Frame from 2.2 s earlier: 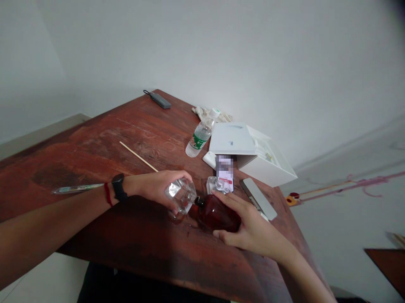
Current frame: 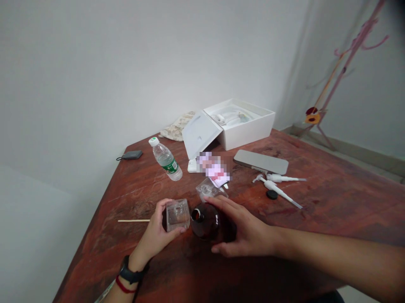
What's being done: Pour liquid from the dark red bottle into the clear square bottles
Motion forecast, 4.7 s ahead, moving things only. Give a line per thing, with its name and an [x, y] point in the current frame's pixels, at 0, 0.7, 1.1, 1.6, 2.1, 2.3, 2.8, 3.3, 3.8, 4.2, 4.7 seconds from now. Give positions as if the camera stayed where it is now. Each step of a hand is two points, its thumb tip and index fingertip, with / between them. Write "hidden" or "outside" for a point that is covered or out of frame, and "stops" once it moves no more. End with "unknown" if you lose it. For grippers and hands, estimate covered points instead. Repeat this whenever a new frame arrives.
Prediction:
dark red bottle: [208, 221] [209, 249] [208, 245] [207, 249] [208, 255] [207, 251] [208, 245] [212, 244] [216, 242] [220, 249] [220, 240]
clear square bottle: [178, 215] [168, 201] stops
clear square bottle: [210, 190] [210, 190] [210, 190] [210, 190] [210, 190] [211, 193] [195, 209] [202, 213] [201, 213] stops
left hand: [183, 226]/[172, 203] [169, 206]/[159, 192] [171, 209]/[157, 191] [161, 205]/[147, 195] [212, 209]/[194, 183] [210, 205]/[198, 184] [192, 217]/[179, 198] [200, 227]/[190, 203] [203, 226]/[194, 201] [206, 225]/[194, 200] [202, 222]/[192, 199]
right hand: [215, 257]/[203, 199] [225, 295]/[198, 220] [224, 289]/[198, 217] [226, 299]/[198, 217] outside/[198, 225] outside/[198, 227] [227, 288]/[200, 225] unknown

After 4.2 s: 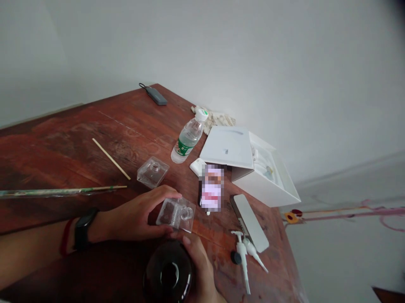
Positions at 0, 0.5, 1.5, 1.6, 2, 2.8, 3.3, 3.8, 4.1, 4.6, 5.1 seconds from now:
dark red bottle: [169, 273] [175, 264] [178, 260] [183, 255] [206, 247] [207, 225] [206, 221] [205, 218] stops
clear square bottle: [176, 215] [175, 212] [175, 209] [175, 210] [171, 210] [163, 214] [160, 214] [161, 213] [161, 211] stops
left hand: [172, 233]/[180, 200] [170, 226]/[178, 196] [167, 222]/[176, 191] [166, 224]/[176, 190] [163, 220]/[175, 190] [156, 223]/[173, 188] [157, 224]/[176, 188] stops
right hand: outside/[183, 239] outside/[186, 233] outside/[196, 235] outside/[197, 233] [199, 272]/[224, 221] [197, 233]/[218, 207] [200, 229]/[215, 207] [203, 227]/[209, 207] [205, 226]/[207, 206] [208, 225]/[205, 207] [210, 226]/[204, 208]

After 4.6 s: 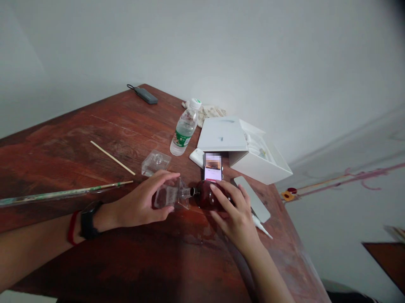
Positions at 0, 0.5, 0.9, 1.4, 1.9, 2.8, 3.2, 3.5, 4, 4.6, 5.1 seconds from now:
right hand: [215, 204]/[210, 186] [217, 205]/[210, 187] [218, 202]/[208, 186] [218, 199]/[206, 186] [217, 197]/[205, 184] [217, 197]/[205, 185] [221, 197]/[206, 185] [219, 198]/[206, 185] [220, 198]/[206, 185] stops

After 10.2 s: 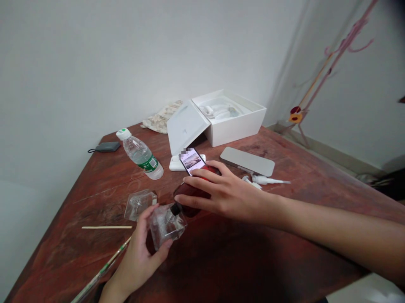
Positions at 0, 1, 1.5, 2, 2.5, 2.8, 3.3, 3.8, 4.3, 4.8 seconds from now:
left hand: [167, 234]/[157, 206] [168, 235]/[158, 207] [169, 236]/[159, 205] [169, 238]/[161, 205] [170, 241]/[161, 205] [170, 241]/[160, 205] [170, 243]/[160, 206] [171, 246]/[162, 209] stops

